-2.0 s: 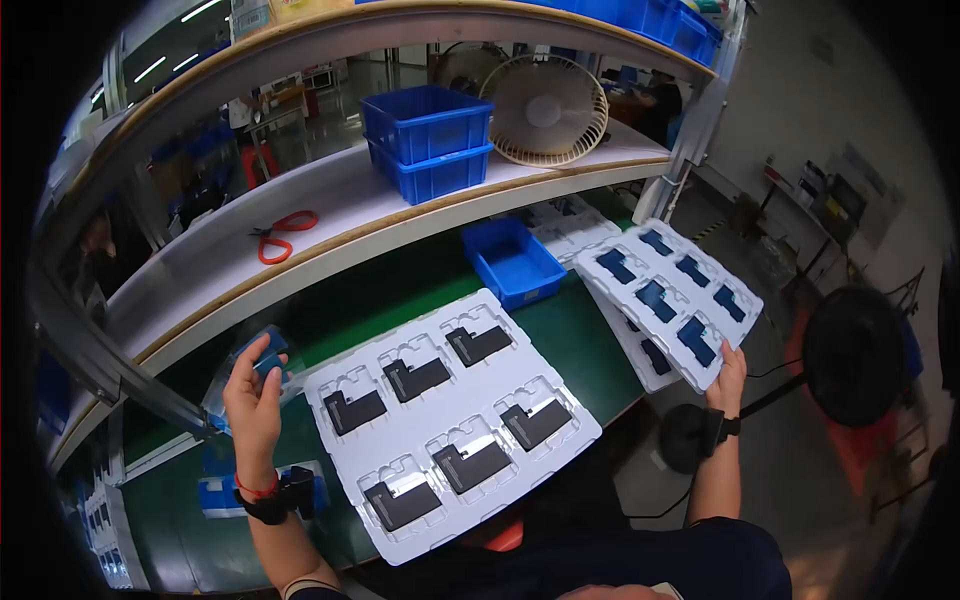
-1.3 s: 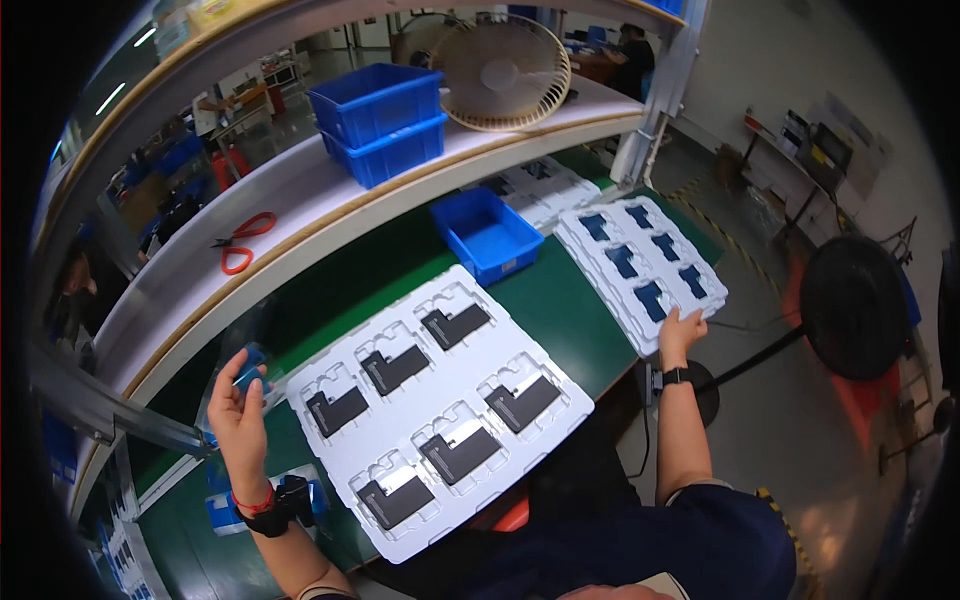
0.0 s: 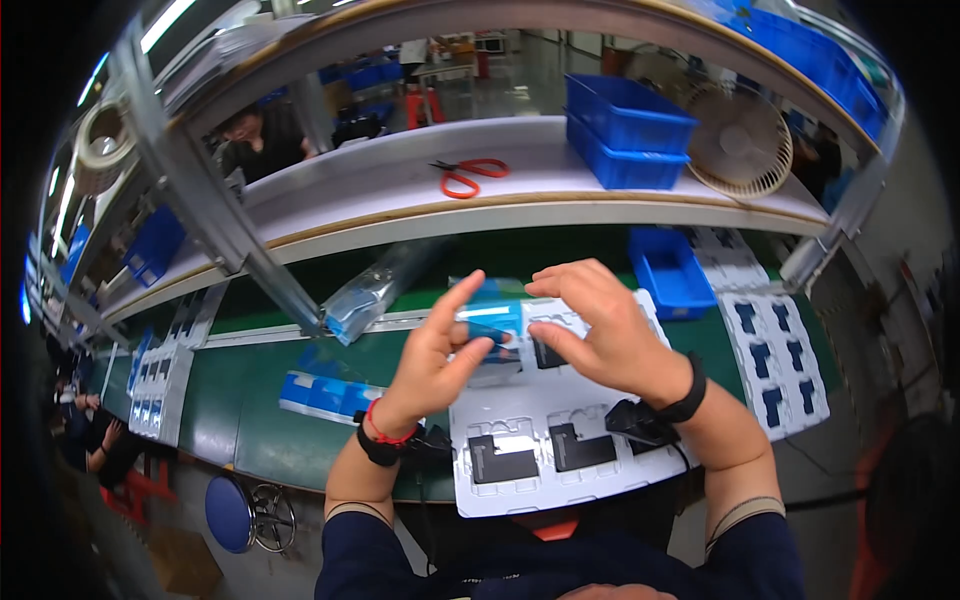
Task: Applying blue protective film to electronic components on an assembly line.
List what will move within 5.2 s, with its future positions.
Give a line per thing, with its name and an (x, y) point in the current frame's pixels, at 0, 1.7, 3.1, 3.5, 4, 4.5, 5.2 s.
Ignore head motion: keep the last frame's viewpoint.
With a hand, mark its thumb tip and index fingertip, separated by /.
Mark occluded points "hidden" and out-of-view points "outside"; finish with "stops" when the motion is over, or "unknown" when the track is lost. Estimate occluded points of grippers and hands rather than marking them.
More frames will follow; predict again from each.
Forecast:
clear backing strip with blue films: (489, 315) (487, 315) hidden (469, 306) (469, 306) (468, 303) (467, 299)
blue protective film piece: hidden (519, 337) (626, 332) stops
left hand: (487, 345)/(476, 273) (507, 358)/(503, 351) unknown
right hand: (539, 329)/(541, 293) (541, 344)/(539, 289) (646, 328)/(655, 331) (644, 327)/(653, 329) (642, 331)/(651, 331) (643, 336)/(648, 333) (651, 301)/(656, 281)

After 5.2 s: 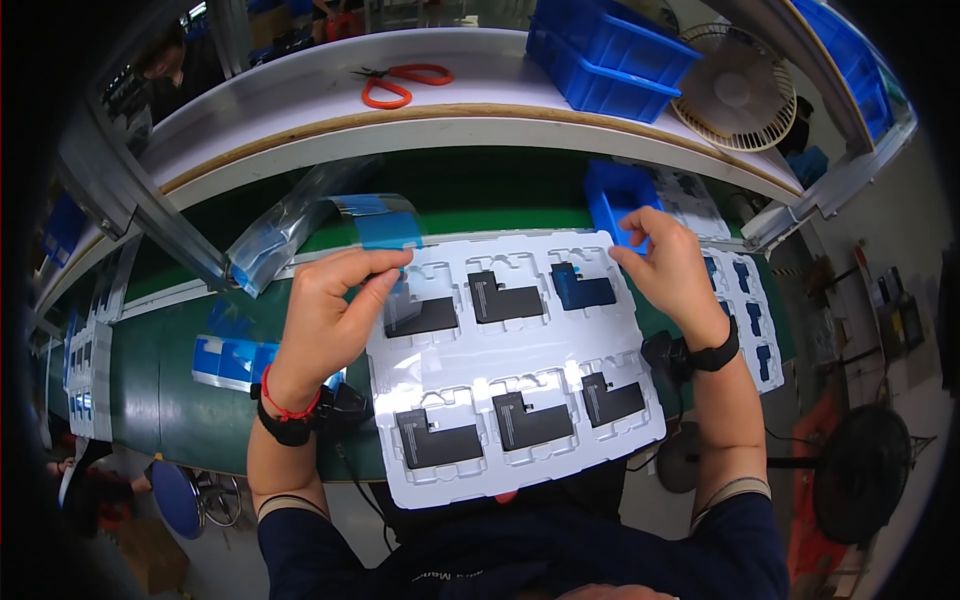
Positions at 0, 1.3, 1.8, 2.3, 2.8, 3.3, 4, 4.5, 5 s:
clear backing strip with blue films: (390, 240) (378, 235) (411, 257) (382, 248) (382, 251) (382, 253) (379, 251) (410, 274) (386, 354)
blue protective film piece: hidden (499, 245) (463, 274) (503, 295) (501, 299) stops
left hand: (392, 278)/(401, 262) (395, 250)/(389, 254) (415, 286)/(417, 267) (380, 259)/(395, 230) unknown
right hand: (618, 251)/(626, 229) (498, 259)/(507, 193) (508, 269)/(515, 269) (536, 286)/(546, 292) (537, 291)/(541, 295) (535, 292)/(541, 297) (551, 289)/(558, 259) (433, 319)/(429, 274) (435, 387)/(426, 360)

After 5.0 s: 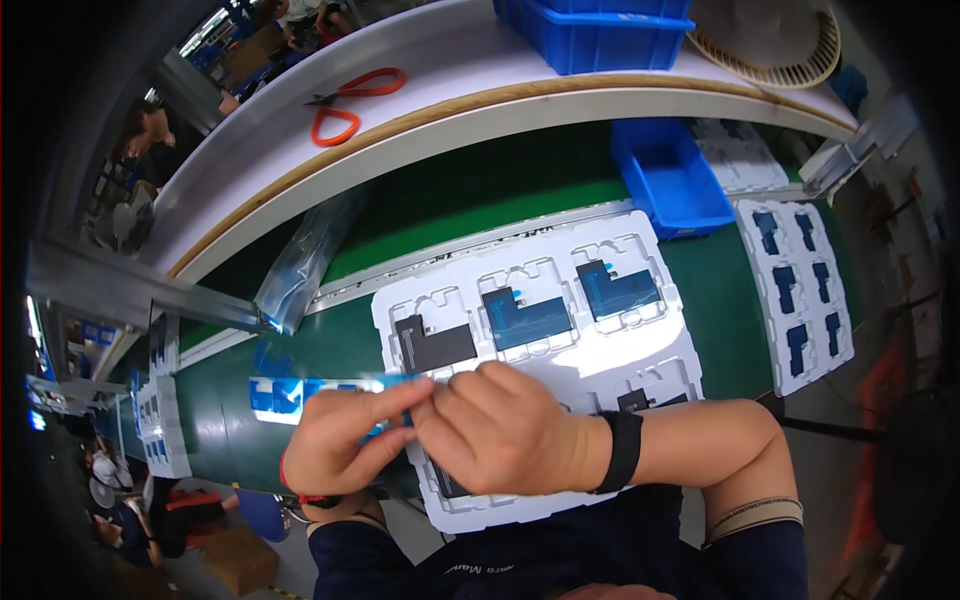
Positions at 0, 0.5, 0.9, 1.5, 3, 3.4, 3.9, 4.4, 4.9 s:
clear backing strip with blue films: (393, 408) (390, 390) (393, 415) (336, 265) (374, 362) (378, 360) (387, 361) stops
blue protective film piece: hidden hidden hidden (455, 220) (436, 332) (439, 337) (441, 339) (431, 344) (433, 340)
left hand: (407, 433)/(417, 379) (409, 445)/(418, 410) (406, 450)/(431, 429) (318, 283)/(323, 263) (397, 327)/(406, 297) (399, 326)/(409, 299) (405, 333)/(421, 308) (408, 332)/(422, 309) (399, 329)/(413, 290)
right hand: (450, 430)/(435, 408) (441, 435)/(438, 418) (436, 442)/(419, 424) (511, 235)/(497, 237) (466, 318)/(475, 322) (467, 319)/(474, 322) (470, 316)/(479, 321) (469, 329)/(474, 327) (464, 323)/(474, 325)

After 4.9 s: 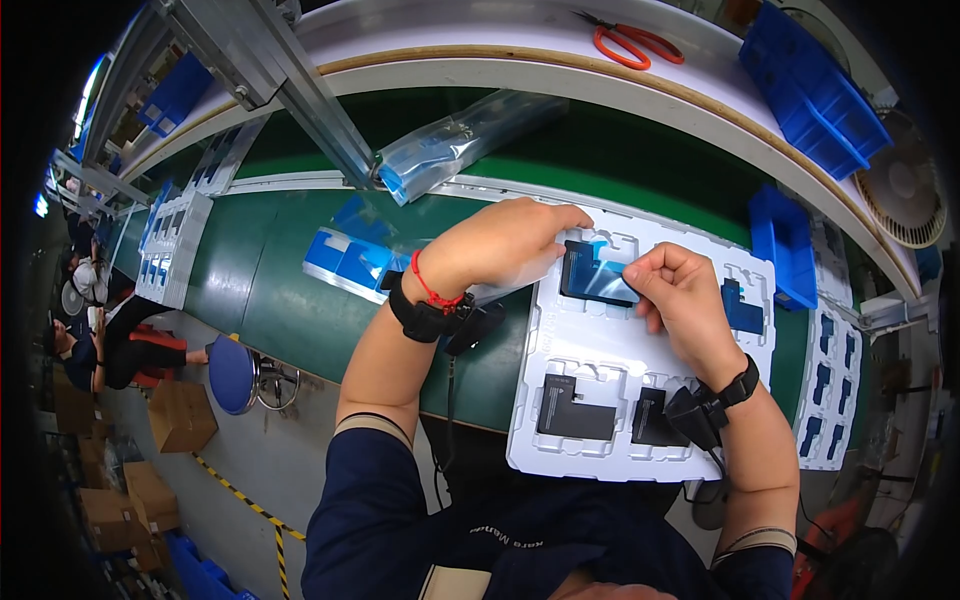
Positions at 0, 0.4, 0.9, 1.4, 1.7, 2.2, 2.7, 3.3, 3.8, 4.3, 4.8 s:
clear backing strip with blue films: (522, 274) (511, 288) (520, 279) (519, 282) (511, 287) (554, 324) (624, 386) (773, 469) hidden hidden hidden
left hand: (558, 249)/(586, 223) (557, 250)/(585, 226) (559, 253)/(586, 230) (554, 263)/(570, 262) (556, 262)/(570, 258) (672, 363)/(680, 334) (613, 537)/(633, 518) outside outside outside (657, 597)/(654, 594)
right hand: (626, 274)/(632, 281) (624, 275)/(629, 282) (624, 277)/(627, 282) (620, 280)/(626, 286) (623, 278)/(633, 260) (600, 371)/(606, 308) (681, 427)/(679, 420) (771, 480)/(765, 481) (684, 448)/(694, 447) (762, 497)/(770, 489) (841, 487)/(850, 476)

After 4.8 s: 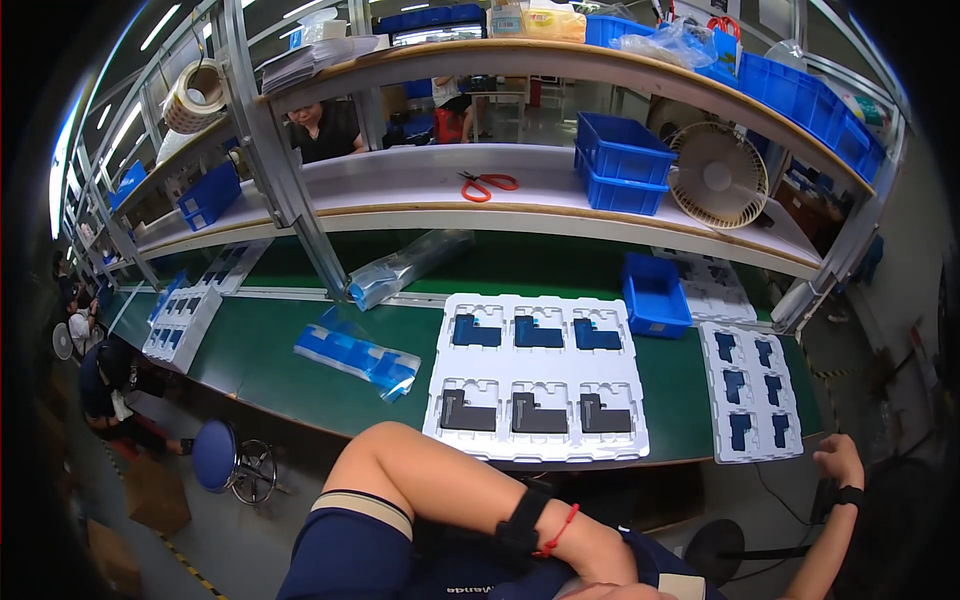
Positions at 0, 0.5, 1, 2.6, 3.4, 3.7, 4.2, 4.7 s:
clear backing strip with blue films: (357, 357) (357, 357) (359, 356) (458, 324) (467, 289) (504, 278) (488, 304) (472, 291)
blue protective film piece: hidden hidden hidden (503, 314) (585, 268) (519, 319) (515, 317) (613, 415)
left hand: outside outside (403, 395)/(405, 379) (492, 330)/(512, 317) (478, 283)/(465, 300) (508, 323)/(504, 304) (504, 328)/(500, 321) (471, 292)/(483, 273)
right hand: (813, 462)/(820, 449) (808, 430)/(814, 408) (690, 426)/(694, 411) (507, 342)/(509, 316) (608, 285)/(628, 270) (538, 329)/(541, 273) (543, 326)/(548, 325) (645, 413)/(654, 417)

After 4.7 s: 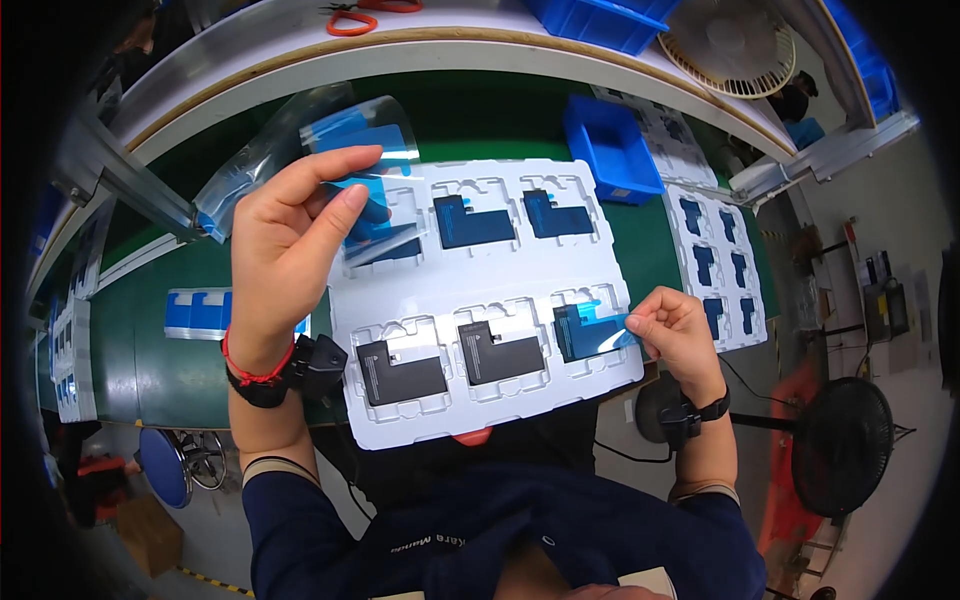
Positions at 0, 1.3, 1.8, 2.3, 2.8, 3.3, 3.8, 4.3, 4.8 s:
clear backing strip with blue films: (360, 172) (369, 182) (369, 179) (370, 175) (416, 230) (381, 197) (400, 197) (346, 168) (365, 164)
blue protective film piece: hidden hidden hidden hidden (457, 221) (536, 154) (453, 232) (516, 311) (510, 354)
left hand: (361, 192)/(377, 152) (364, 198)/(377, 162) (368, 198)/(379, 162) (368, 188)/(383, 152) (407, 247)/(422, 135) (404, 199)/(388, 215) (418, 237)/(410, 232) (364, 184)/(371, 158) (361, 185)/(376, 162)
right hand: (629, 319)/(639, 323) (616, 333)/(625, 337) (613, 333)/(622, 339) (630, 283)/(654, 250) (452, 241)/(449, 200) (583, 157)/(583, 139) (467, 228)/(475, 162) (553, 312)/(562, 315) (542, 353)/(551, 357)

